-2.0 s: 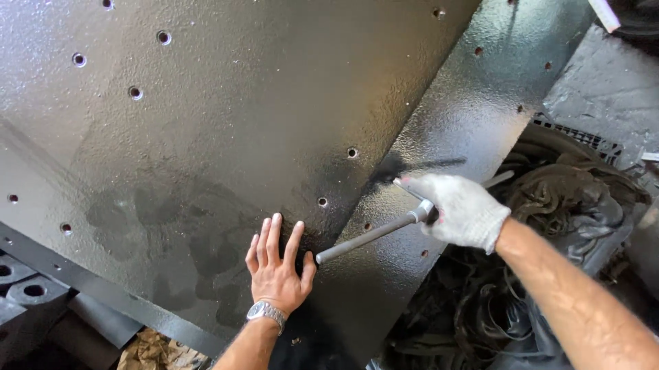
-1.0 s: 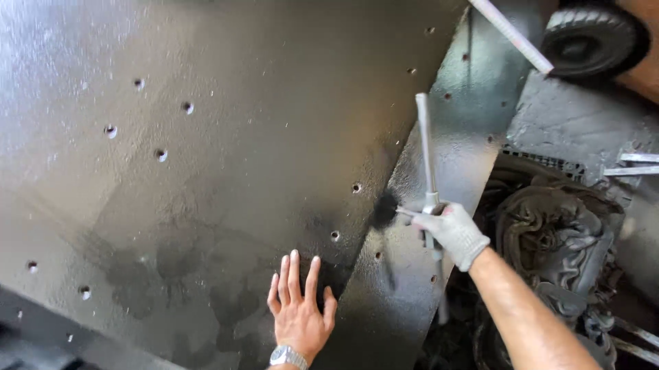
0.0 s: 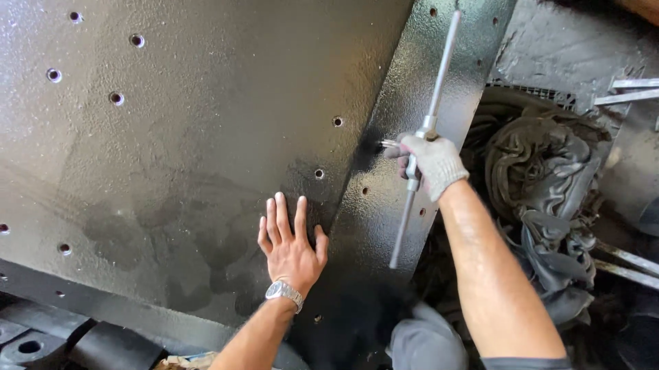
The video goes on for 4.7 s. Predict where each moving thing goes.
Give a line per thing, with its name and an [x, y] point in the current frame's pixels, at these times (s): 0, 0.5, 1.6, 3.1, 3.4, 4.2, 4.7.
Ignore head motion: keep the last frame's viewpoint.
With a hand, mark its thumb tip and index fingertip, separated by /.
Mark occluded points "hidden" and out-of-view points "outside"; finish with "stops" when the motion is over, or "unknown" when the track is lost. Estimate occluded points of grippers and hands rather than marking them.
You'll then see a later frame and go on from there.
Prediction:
silver T-handle tap wrench: [419, 154] [417, 162] [398, 167] [408, 175] [398, 169] [409, 175] [411, 173]
left hand: [318, 230]/[300, 198] [319, 231]/[301, 201] [308, 251]/[294, 219] [311, 243]/[301, 214] [311, 243]/[301, 213] [312, 246]/[303, 217] [310, 248]/[300, 219]
right hand: [405, 138]/[402, 141] [408, 171]/[396, 157] [381, 180]/[385, 175] [392, 175]/[390, 163] [393, 175]/[387, 168] [391, 177]/[392, 167] [394, 172]/[394, 162]

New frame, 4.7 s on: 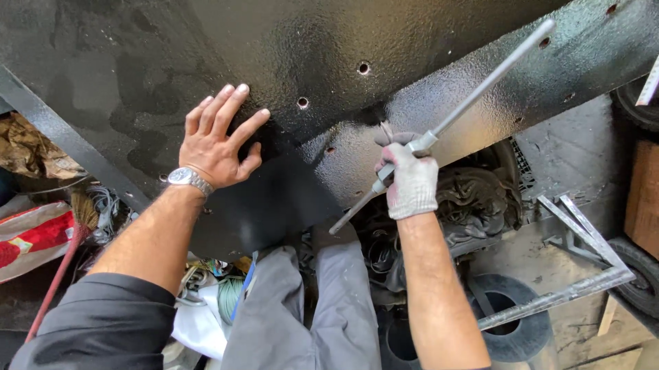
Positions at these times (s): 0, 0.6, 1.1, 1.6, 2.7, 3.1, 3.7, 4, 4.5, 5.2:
silver T-handle tap wrench: [403, 162] [399, 163] [401, 157] [409, 157] [414, 143] [397, 144] [399, 146] [395, 144] [402, 151] [383, 151]
right hand: [390, 149]/[398, 138] [433, 139]/[401, 142] [394, 163]/[393, 123] [414, 129]/[404, 134] [420, 156]/[448, 155] [383, 150]/[385, 120] [448, 157]/[464, 151] [418, 165]/[425, 169] [337, 101]/[304, 96] [425, 150]/[423, 160]

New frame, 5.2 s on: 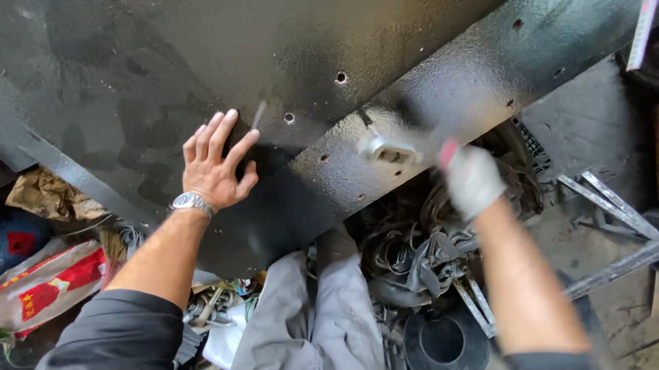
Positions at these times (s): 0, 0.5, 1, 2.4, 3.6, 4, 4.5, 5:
silver T-handle tap wrench: [389, 153] [401, 132] [390, 153] hidden [380, 159] [392, 156] [396, 164] [400, 216]
left hand: [250, 166]/[254, 132] [249, 167]/[254, 135] [249, 165]/[254, 132] [245, 171]/[251, 138] [234, 165]/[238, 130] [234, 171]/[236, 131] [230, 165]/[235, 130] [229, 165]/[233, 128]
right hand: [432, 149]/[432, 158] [427, 9]/outside [447, 98]/[458, 126] [375, 93]/[370, 81] [395, 134]/[387, 131] [366, 157]/[371, 160] [374, 169]/[374, 162] [381, 214]/[389, 211]

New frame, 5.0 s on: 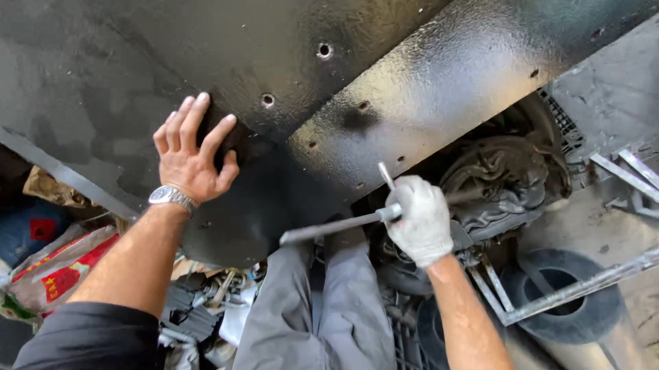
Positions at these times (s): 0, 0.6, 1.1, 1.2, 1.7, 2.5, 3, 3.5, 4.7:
silver T-handle tap wrench: [407, 209] [430, 199] [431, 187] [431, 185] [432, 184] [424, 167] [413, 181] [407, 181] [428, 179]
left hand: [231, 156]/[232, 119] [221, 153]/[219, 117] [222, 152]/[220, 118] [222, 152]/[220, 119] [220, 152]/[220, 117] [223, 142]/[221, 113] [374, 212]/[363, 206] [380, 185]/[359, 178] [295, 85]/[293, 48]
right hand: [387, 206]/[395, 204] [419, 202]/[421, 193] [426, 195]/[422, 185] [425, 192]/[422, 182] [424, 191]/[422, 183] [406, 179]/[416, 165] [410, 160]/[412, 164] [401, 195]/[415, 160] [418, 203]/[420, 208]

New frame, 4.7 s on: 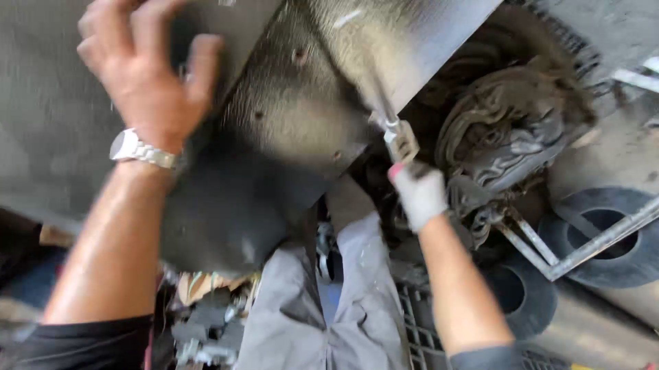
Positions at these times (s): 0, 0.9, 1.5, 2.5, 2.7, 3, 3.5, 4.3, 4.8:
silver T-handle tap wrench: [401, 142] [406, 152] [423, 117] [413, 144] [415, 145] [410, 146] [400, 155] [420, 139] [425, 153]
left hand: [200, 54]/[178, 12] [176, 64]/[158, 13] [173, 75]/[156, 24] [177, 70]/[159, 17] [187, 64]/[172, 10] [188, 70]/[174, 22] [182, 71]/[165, 25] [177, 64]/[161, 7] [175, 63]/[156, 7]
right hand: [394, 169]/[400, 174] [463, 77]/[475, 105] [471, 30]/[437, 4] [413, 61]/[395, 97] [326, 159]/[337, 191] [488, 84]/[524, 84] [401, 207]/[400, 205] [403, 145]/[431, 122] [447, 148]/[495, 137]

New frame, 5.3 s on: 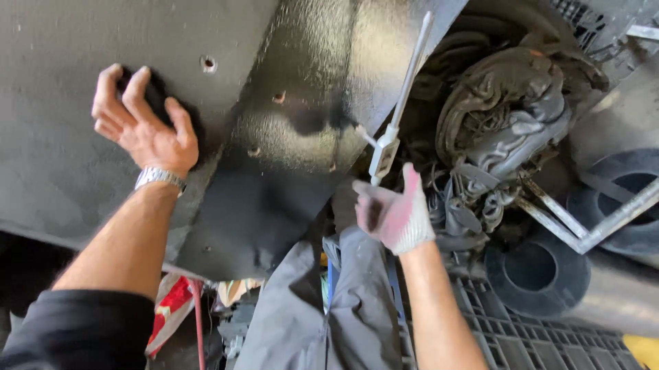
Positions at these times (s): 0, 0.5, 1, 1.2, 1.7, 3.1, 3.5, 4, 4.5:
silver T-handle tap wrench: [384, 156] [378, 153] [416, 186] [413, 221] [380, 235] [435, 268] [411, 225] [441, 210] [444, 210]
left hand: [169, 116]/[143, 78] [173, 123]/[149, 86] [165, 116]/[138, 83] [172, 113]/[143, 87] [190, 125]/[179, 111] [378, 290]/[374, 280] [362, 256]/[364, 248] [378, 127]/[370, 114] outside
right hand: [409, 162]/[366, 189] [384, 136]/[378, 141] [396, 196]/[408, 187] [401, 231]/[413, 221] [362, 245]/[371, 232] [433, 242]/[419, 251] [407, 202]/[400, 211] [444, 189]/[430, 200] [434, 184]/[424, 193]

